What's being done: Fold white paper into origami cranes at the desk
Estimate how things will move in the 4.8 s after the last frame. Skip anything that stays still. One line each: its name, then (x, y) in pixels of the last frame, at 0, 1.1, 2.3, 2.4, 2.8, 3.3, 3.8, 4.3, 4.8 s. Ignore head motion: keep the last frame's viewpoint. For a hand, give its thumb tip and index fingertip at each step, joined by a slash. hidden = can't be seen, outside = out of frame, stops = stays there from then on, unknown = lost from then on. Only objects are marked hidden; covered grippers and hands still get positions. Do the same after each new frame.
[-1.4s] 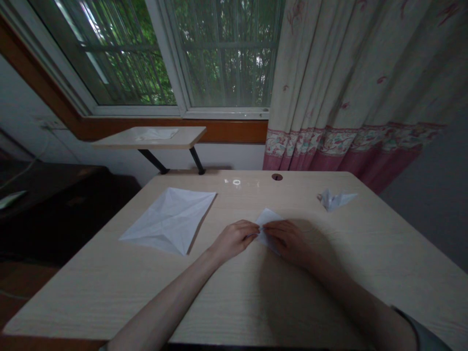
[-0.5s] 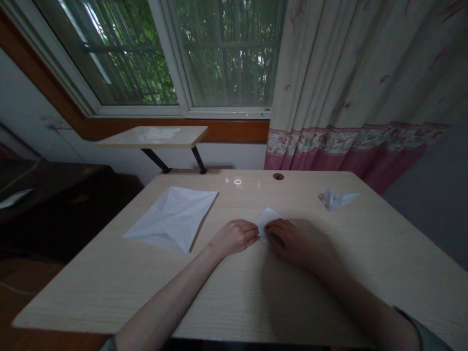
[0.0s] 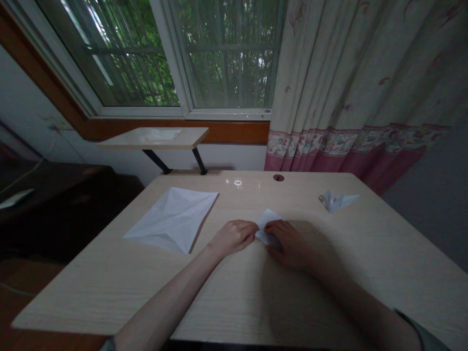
left hand: (254, 233)/(259, 232) (255, 232)/(260, 229) (256, 230)/(259, 225) (255, 229)/(258, 224) (254, 229)/(257, 219) (255, 233)/(265, 234) (255, 235)/(265, 233) (257, 231)/(263, 227) (266, 240)/(261, 222)
right hand: (270, 246)/(265, 234) (279, 233)/(269, 227) (278, 231)/(267, 224) (278, 231)/(266, 224) (274, 231)/(264, 223) (275, 231)/(264, 223) (274, 230)/(265, 220) (278, 227)/(267, 219) (282, 227)/(268, 218)

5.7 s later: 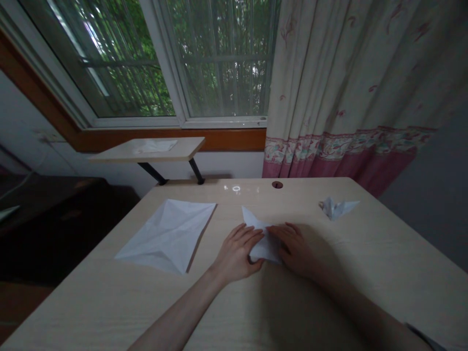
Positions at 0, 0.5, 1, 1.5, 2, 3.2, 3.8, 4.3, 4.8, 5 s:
partly folded white origami paper: (263, 241) (262, 238) (261, 238) (261, 237) (262, 237) (260, 234) (261, 232) (260, 230) stops
left hand: (261, 259)/(267, 235) (256, 252)/(261, 229) (258, 258)/(263, 224) (263, 253)/(258, 220) (267, 255)/(262, 228) (264, 256)/(258, 221) (265, 255)/(258, 220) (264, 254)/(256, 218) (263, 252)/(255, 220) (260, 245)/(255, 222)
right hand: (284, 247)/(266, 231) (283, 246)/(268, 232) (281, 242)/(271, 231) (280, 238)/(273, 233) (281, 234)/(276, 230) (278, 237)/(269, 228) (275, 237)/(269, 222) (281, 233)/(278, 215) (278, 237)/(270, 224) (275, 240)/(267, 227)

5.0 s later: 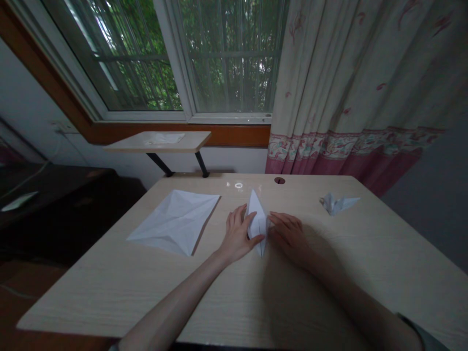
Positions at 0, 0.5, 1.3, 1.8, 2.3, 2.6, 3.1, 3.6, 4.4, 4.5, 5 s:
partly folded white origami paper: (258, 223) (258, 223) (259, 223) (259, 222) (259, 223) (259, 223) (261, 225) (263, 229) (265, 232) stops
left hand: (261, 236)/(257, 214) (259, 231)/(256, 212) (249, 220)/(250, 215) (252, 224)/(253, 220) (253, 226)/(255, 222) (253, 227)/(256, 223) (250, 225)/(256, 221) (253, 225)/(257, 218) (257, 228)/(262, 229) (256, 230)/(262, 228) (257, 233)/(263, 228)
right hand: (276, 232)/(268, 219) (273, 234)/(265, 219) (273, 234)/(265, 220) (273, 234)/(264, 221) (273, 234)/(265, 222) (274, 234)/(265, 223) (275, 232)/(267, 222) (277, 231)/(270, 216) (278, 230)/(269, 225) (276, 231)/(268, 225) (273, 235)/(263, 229)

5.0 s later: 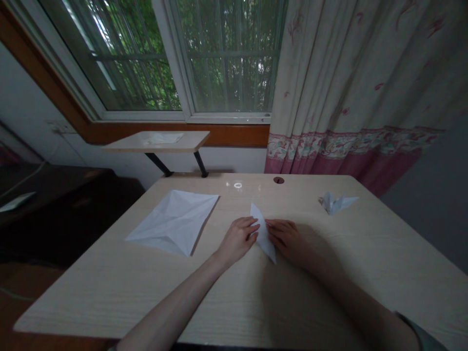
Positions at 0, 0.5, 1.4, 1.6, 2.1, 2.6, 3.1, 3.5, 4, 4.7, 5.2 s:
left hand: (256, 233)/(262, 228) (263, 242)/(265, 227) (260, 238)/(266, 225) (259, 237)/(265, 225) (270, 258)/(264, 223) (255, 239)/(265, 224) (253, 241)/(263, 223) (253, 239)/(264, 223) (254, 231)/(261, 217) (251, 228)/(256, 224) (254, 232)/(259, 227)
right hand: (272, 235)/(262, 229) (272, 239)/(262, 230) (271, 244)/(262, 229) (275, 237)/(262, 227) (276, 237)/(261, 229) (274, 236)/(263, 228) (274, 237)/(263, 228) (274, 236)/(263, 228) (278, 232)/(267, 221) (278, 229)/(271, 226) (275, 232)/(267, 224)

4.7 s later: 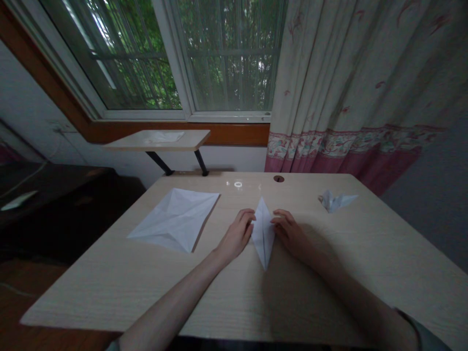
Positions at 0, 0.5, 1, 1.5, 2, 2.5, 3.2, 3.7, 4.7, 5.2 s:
left hand: (251, 225)/(257, 222) (254, 229)/(259, 225) (263, 239)/(259, 227) (264, 244)/(259, 225) (253, 229)/(258, 223) (251, 229)/(260, 224) (251, 228)/(260, 229) (253, 239)/(259, 232) (258, 233)/(259, 237) (260, 232)/(257, 235)
right hand: (278, 226)/(271, 224) (275, 230)/(267, 222) (273, 233)/(266, 221) (275, 230)/(267, 225) (276, 230)/(269, 229) (274, 231)/(266, 228) (273, 236)/(264, 230) (275, 237)/(265, 232) (273, 233)/(271, 235) (273, 231)/(270, 232)

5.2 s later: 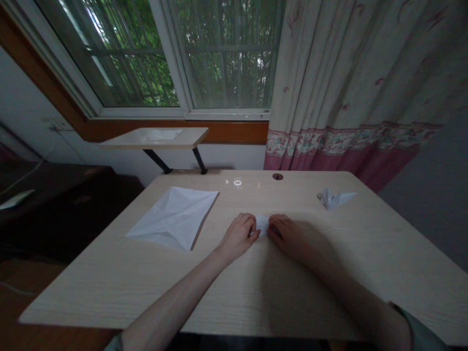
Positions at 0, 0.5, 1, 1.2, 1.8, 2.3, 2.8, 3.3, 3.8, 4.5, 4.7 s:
left hand: (259, 230)/(256, 233) (259, 228)/(258, 230) (257, 231)/(258, 231) (257, 232)/(258, 231) (258, 235)/(263, 232) (252, 228)/(260, 227) (258, 229)/(259, 225) (257, 234)/(260, 228) (253, 229)/(261, 230) (261, 241)/(262, 229) (257, 240)/(262, 231)
right hand: (272, 228)/(269, 230) (273, 228)/(268, 228) (279, 230)/(267, 227) (281, 232)/(268, 227) (283, 231)/(266, 223) (277, 232)/(262, 226) (279, 235)/(267, 235) (279, 232)/(267, 231) stops

